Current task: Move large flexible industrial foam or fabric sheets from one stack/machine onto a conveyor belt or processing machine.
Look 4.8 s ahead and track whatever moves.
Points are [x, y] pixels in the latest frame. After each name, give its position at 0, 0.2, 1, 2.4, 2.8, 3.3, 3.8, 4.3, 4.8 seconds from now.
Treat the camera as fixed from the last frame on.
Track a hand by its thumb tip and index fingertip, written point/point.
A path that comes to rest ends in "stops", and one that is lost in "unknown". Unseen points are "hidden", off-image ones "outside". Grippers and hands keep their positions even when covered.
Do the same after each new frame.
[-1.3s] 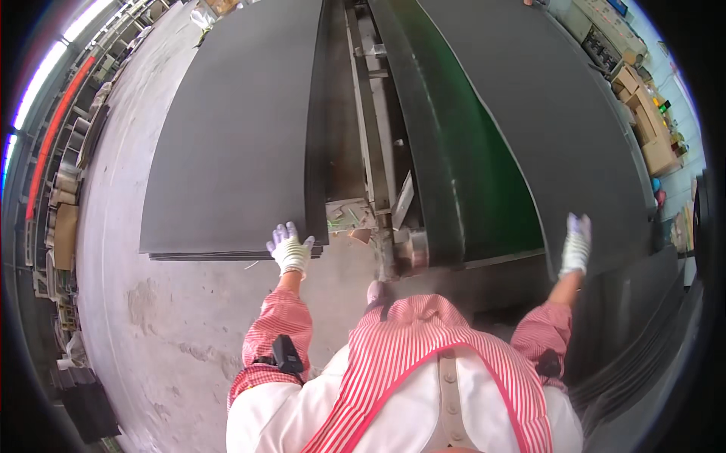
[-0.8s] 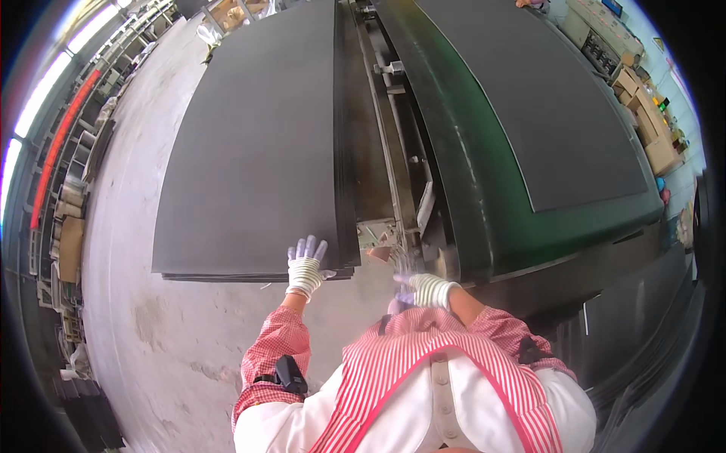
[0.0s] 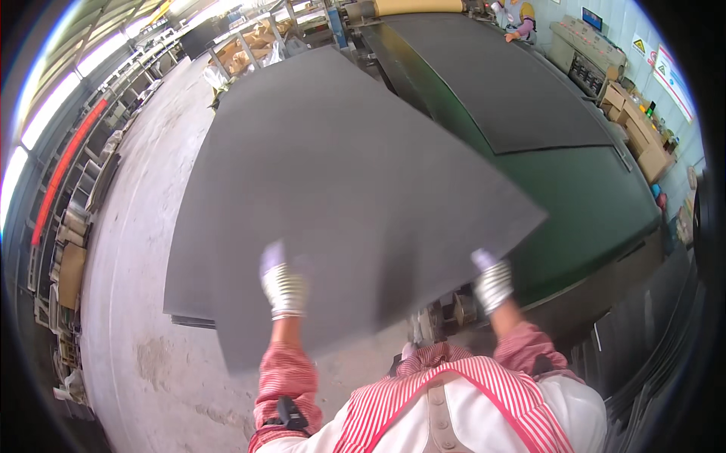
large dark gray foam sheet: [346, 181] [394, 192] [558, 171] [575, 163] [546, 135] [546, 135] [546, 135] [546, 135] hidden
large dark gray foam sheet: [193, 243] [193, 243] [193, 243] [193, 243] [193, 243] [290, 167] [399, 191] [526, 181] [599, 177]
left hand: [298, 265]/[290, 258] [272, 332]/[260, 345] [488, 244]/[491, 251] [380, 288]/[353, 270] [349, 317]/[333, 292] [360, 279]/[357, 267] [269, 304]/[248, 315] [362, 263]/[367, 268] [497, 238]/[495, 241]
right hand: [477, 269]/[476, 257] [580, 241]/[577, 230] [631, 274]/[624, 266] [641, 287]/[637, 294] [488, 265]/[500, 250] [376, 305]/[370, 294] [562, 232]/[558, 224] [619, 260]/[611, 257] [657, 260]/[656, 250]

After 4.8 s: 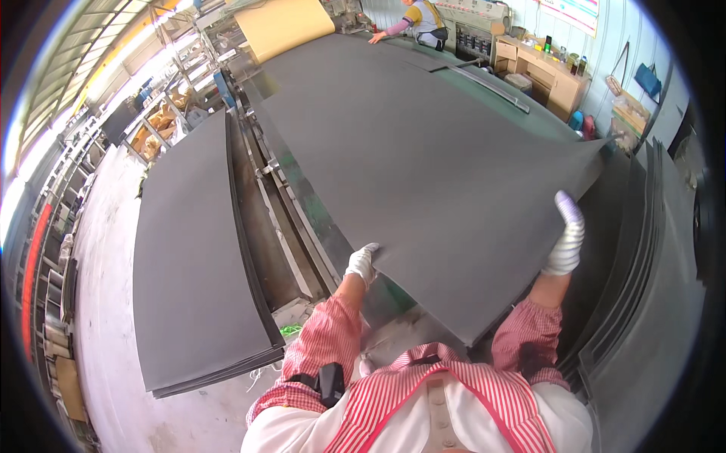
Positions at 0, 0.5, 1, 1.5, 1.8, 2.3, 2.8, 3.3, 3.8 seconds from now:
large dark gray foam sheet: [414, 153] [464, 157] [464, 151] [443, 147] [386, 142] [324, 114] [324, 114] [324, 114] hidden
large dark gray foam sheet: [187, 249] [187, 249] [187, 249] [187, 249] [187, 249] [190, 248] [262, 229] [370, 167] [415, 158]
left hand: [379, 244]/[382, 247] [448, 279]/[455, 292] [434, 253]/[440, 261] [299, 324]/[268, 314] [279, 346]/[263, 338] [282, 311]/[278, 301] [232, 371]/[230, 382] [307, 259]/[322, 267] [387, 260]/[388, 268]
right hand: [562, 198]/[558, 187] [642, 216]/[642, 191] [630, 216]/[621, 198] [569, 200]/[566, 209] [464, 219]/[485, 209] [274, 342]/[272, 326] [464, 194]/[470, 180] [494, 251]/[495, 239] [633, 233]/[631, 206]

